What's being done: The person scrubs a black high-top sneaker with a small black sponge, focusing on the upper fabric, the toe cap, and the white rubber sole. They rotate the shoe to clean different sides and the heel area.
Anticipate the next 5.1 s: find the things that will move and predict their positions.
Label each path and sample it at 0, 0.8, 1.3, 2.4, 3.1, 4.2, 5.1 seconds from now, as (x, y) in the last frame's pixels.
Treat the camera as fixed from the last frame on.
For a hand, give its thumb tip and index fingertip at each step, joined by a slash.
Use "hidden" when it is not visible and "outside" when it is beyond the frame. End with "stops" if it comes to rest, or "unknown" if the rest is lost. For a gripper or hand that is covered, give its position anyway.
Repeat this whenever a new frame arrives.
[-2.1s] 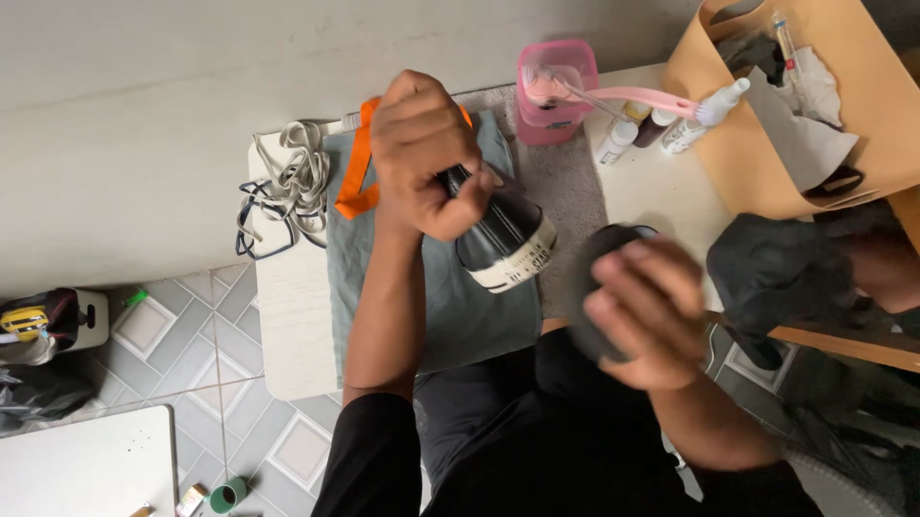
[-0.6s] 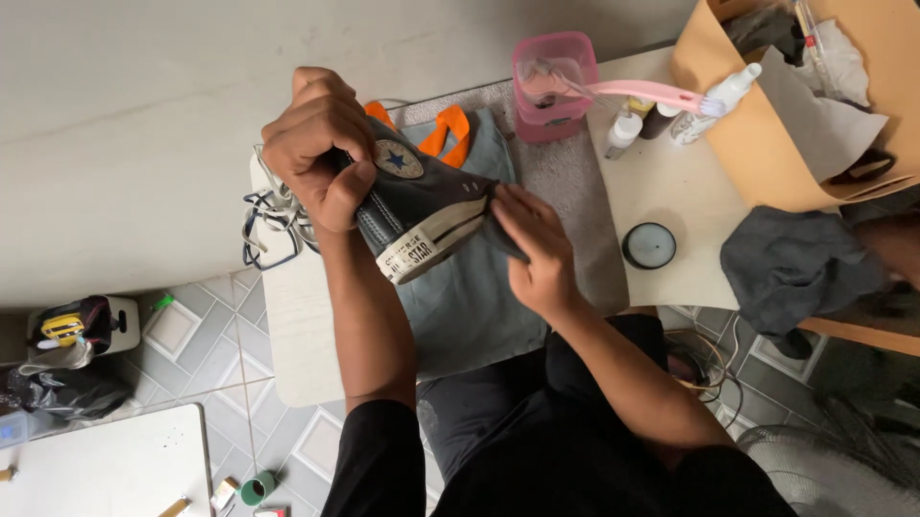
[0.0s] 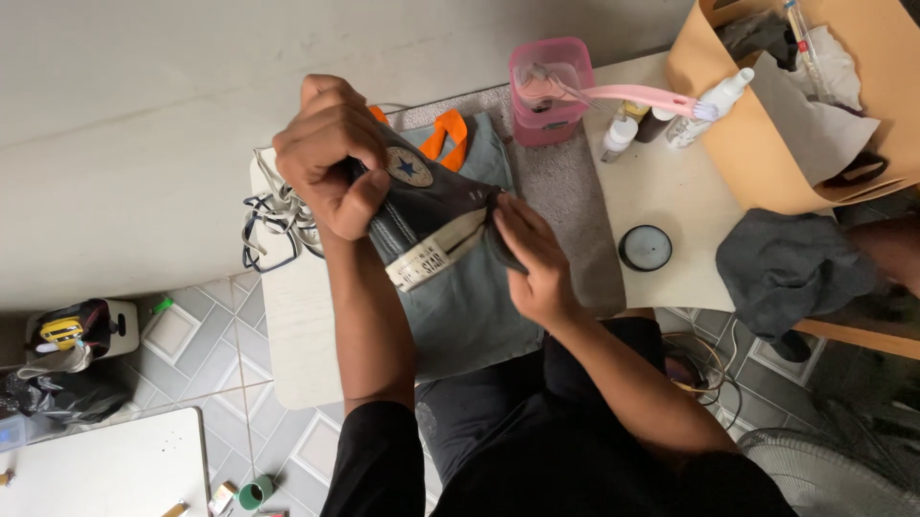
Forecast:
black high-top sneaker: (424, 208) (399, 198) (394, 198) (410, 201) (410, 191) (400, 125) (380, 124)
round black sponge: (506, 237) (516, 213) (509, 216) (533, 222) (583, 214) (499, 205) (511, 222)
left hand: (380, 173)/(378, 178) (340, 154)/(339, 167) (333, 157)/(332, 167) (344, 143)/(346, 157) (311, 121)/(320, 144) (394, 79)/(313, 126) (347, 78)/(274, 132)
right hand: (509, 238)/(501, 213) (515, 220)/(509, 183) (504, 227)/(502, 189) (541, 228)/(529, 196) (585, 213)/(585, 197) (528, 208)/(493, 188) (538, 234)/(501, 204)

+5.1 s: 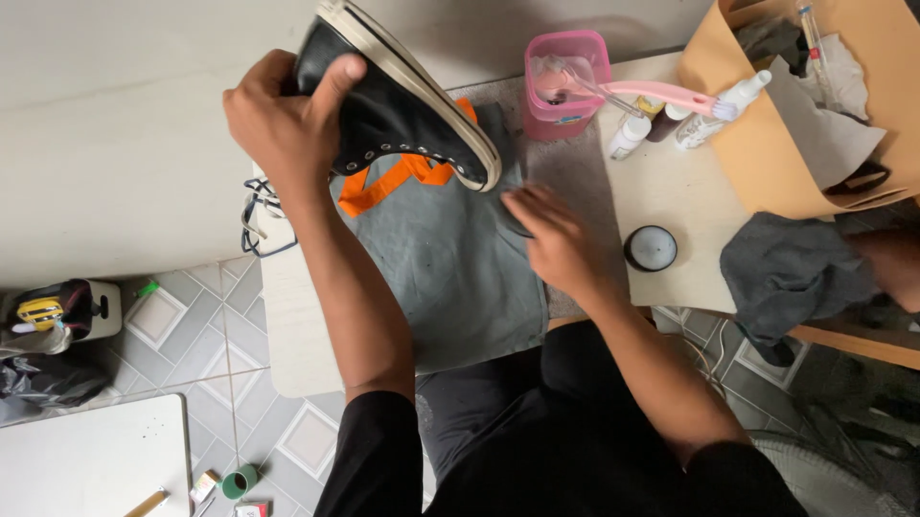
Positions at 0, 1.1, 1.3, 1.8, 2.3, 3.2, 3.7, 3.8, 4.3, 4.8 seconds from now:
black high-top sneaker: (392, 108) (438, 193) (414, 183) (396, 175) (392, 199) (403, 216) (391, 209) (395, 216) (408, 284) (405, 276)
round black sponge: (517, 214) (452, 289) (469, 260) (516, 214) (523, 208) (510, 206) (684, 284) (702, 290) (664, 304) (596, 266)
left hand: (362, 58)/(282, 110) (426, 143)/(422, 161) (390, 121)/(392, 147) (342, 115)/(350, 143) (346, 156)/(338, 164) (365, 182)/(327, 49) (342, 165)/(298, 50) (336, 180)/(312, 59) (356, 321)/(319, 259) (385, 329)/(349, 313)
right hand: (543, 228)/(508, 196) (472, 341)/(448, 287) (486, 267)/(464, 248) (514, 224)/(512, 190) (523, 215)/(519, 185) (523, 221)/(497, 193) (700, 300)/(685, 268) (706, 298)/(709, 273) (662, 308)/(666, 284) (592, 268)/(596, 243)

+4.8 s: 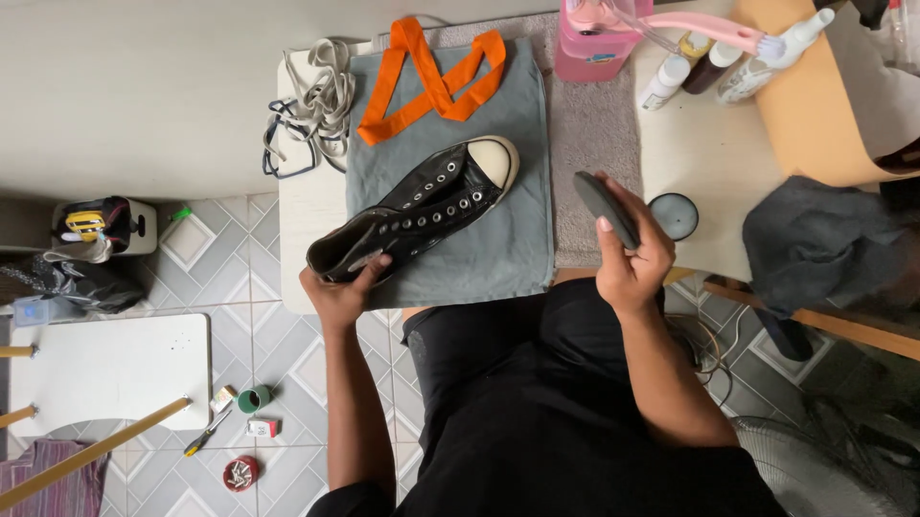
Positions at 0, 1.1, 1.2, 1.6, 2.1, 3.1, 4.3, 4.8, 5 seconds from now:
black high-top sneaker: (417, 211) (455, 199) (454, 197) (453, 193) (454, 195) (453, 196) (477, 223) (493, 223) (476, 191)
round black sponge: (607, 210) (569, 155) (531, 192) (553, 195) (578, 179) (591, 122) (735, 204) (740, 230) (755, 232)
left hand: (392, 261)/(359, 240) (442, 267)/(337, 185) (437, 265)/(336, 186) (431, 261)/(334, 186) (432, 262)/(336, 188) (428, 269)/(334, 195) (459, 281)/(395, 197) (439, 275)/(389, 182) (401, 203)/(357, 115)
right hand: (603, 212)/(610, 186) (574, 174)/(557, 136) (535, 207)/(510, 189) (563, 217)/(541, 184) (585, 199)/(573, 163) (594, 136)/(587, 106) (734, 210)/(723, 185) (735, 235)/(738, 207) (750, 240)/(760, 209)

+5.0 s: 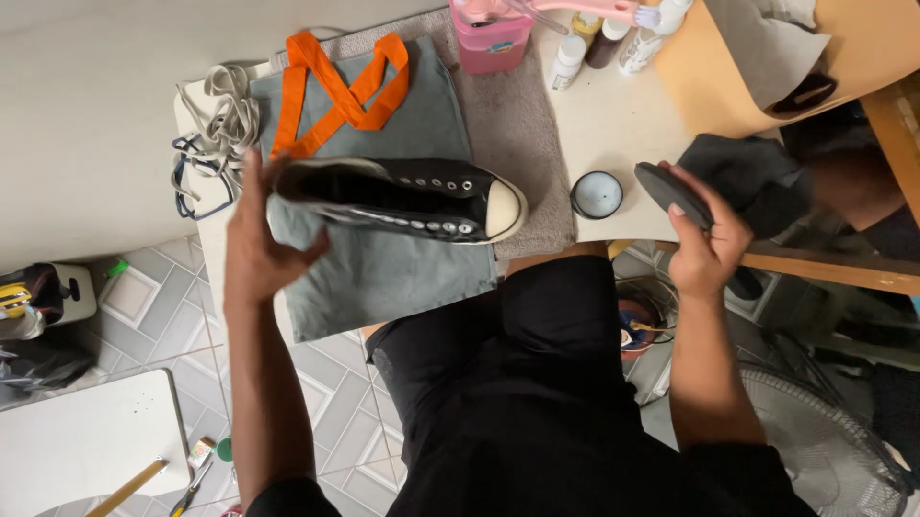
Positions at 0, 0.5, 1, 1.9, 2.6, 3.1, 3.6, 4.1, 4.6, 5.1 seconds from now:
black high-top sneaker: (400, 200) (386, 194) (388, 199) (386, 214) (384, 218) (388, 217) (384, 226) (389, 233) (389, 233) (374, 170)
round black sponge: (673, 195) (509, 216) (498, 221) (522, 242) (514, 303) (611, 201) (616, 236) (463, 176) (505, 257) (609, 216)
left hand: (326, 224)/(251, 143) (342, 217)/(298, 143) (345, 215)/(299, 144) (349, 214)/(306, 150) (355, 218)/(301, 142) (346, 215)/(291, 136) (357, 210)/(351, 143) (376, 170)/(347, 168) (371, 160)/(348, 162) (306, 116)/(302, 131)
right hand: (669, 203)/(673, 172) (530, 224)/(496, 210) (528, 225)/(486, 222) (533, 251)/(522, 221) (520, 302)/(501, 282) (623, 211)/(607, 188) (632, 248)/(633, 224) (463, 186)/(457, 150) (511, 257)/(484, 244) (625, 235)/(593, 210)

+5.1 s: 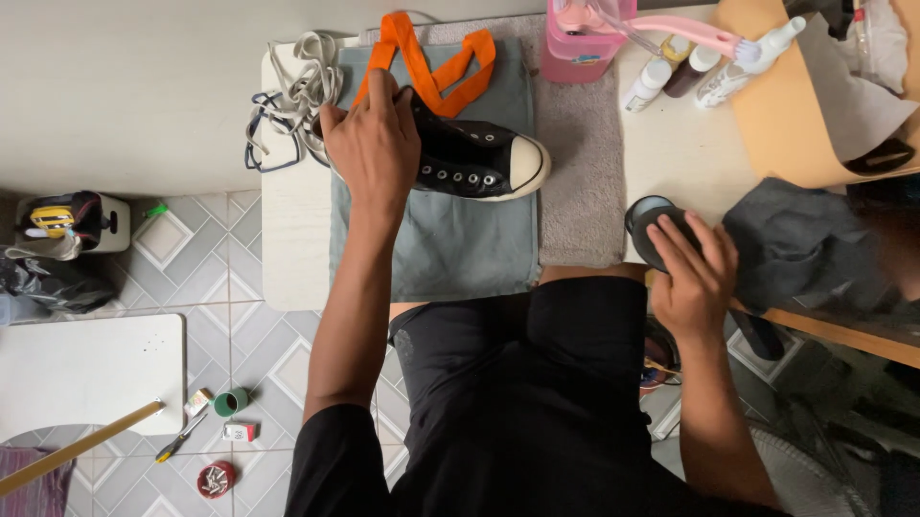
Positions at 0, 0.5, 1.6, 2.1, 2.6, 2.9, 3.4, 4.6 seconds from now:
black high-top sneaker: (448, 152) (428, 150) (432, 169) (438, 169) (442, 158) (451, 176) (467, 170) (467, 176)
round black sponge: (664, 238) (638, 231) (508, 123) (469, 159) (422, 221) (474, 151) (445, 199) (391, 307)
left hand: (398, 90)/(391, 103) (403, 153)/(387, 152) (381, 152)/(376, 175) (387, 155)/(396, 171) (392, 133)/(424, 150) (355, 133)/(437, 155) (383, 137)/(451, 164) (374, 125)/(441, 116)
right hand: (677, 259)/(650, 230) (633, 238)/(637, 215) (517, 139)/(514, 100) (487, 177)/(461, 152) (433, 240)/(405, 210) (484, 183)/(482, 139) (460, 230)/(443, 197) (414, 308)/(378, 318)

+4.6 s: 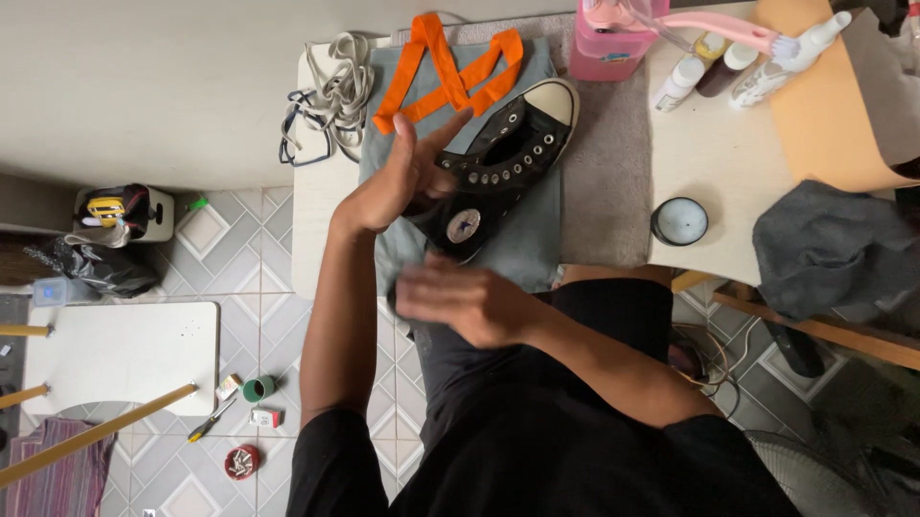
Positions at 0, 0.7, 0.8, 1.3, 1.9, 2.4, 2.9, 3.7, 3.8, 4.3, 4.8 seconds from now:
black high-top sneaker: (492, 172) (492, 175) (492, 177) (493, 175) (491, 177) (485, 176) (469, 173) (448, 159) (446, 160) (447, 157) (457, 161)
round black sponge: (413, 299) (573, 180) (572, 169) (590, 144) (525, 173) (528, 157) (531, 128) (445, 244) (495, 177) (508, 174) (465, 184)
left hand: (402, 120)/(468, 113) (453, 165)/(468, 130) (482, 189)/(489, 144) (483, 209)/(485, 180) (458, 181)/(445, 209) (452, 178)/(466, 188) (421, 164)/(431, 179) (384, 154)/(403, 154) (383, 154)/(402, 154) (377, 157)/(397, 158) (391, 183)/(405, 180)
right hand: (434, 301)/(400, 309) (578, 194)/(588, 158) (576, 181)/(586, 143) (589, 161)/(599, 120) (534, 189)/(526, 160) (533, 173)/(515, 144) (538, 157)/(530, 119) (468, 266)/(438, 241) (512, 204)/(498, 165) (520, 192)/(510, 159) (474, 200)/(457, 173)

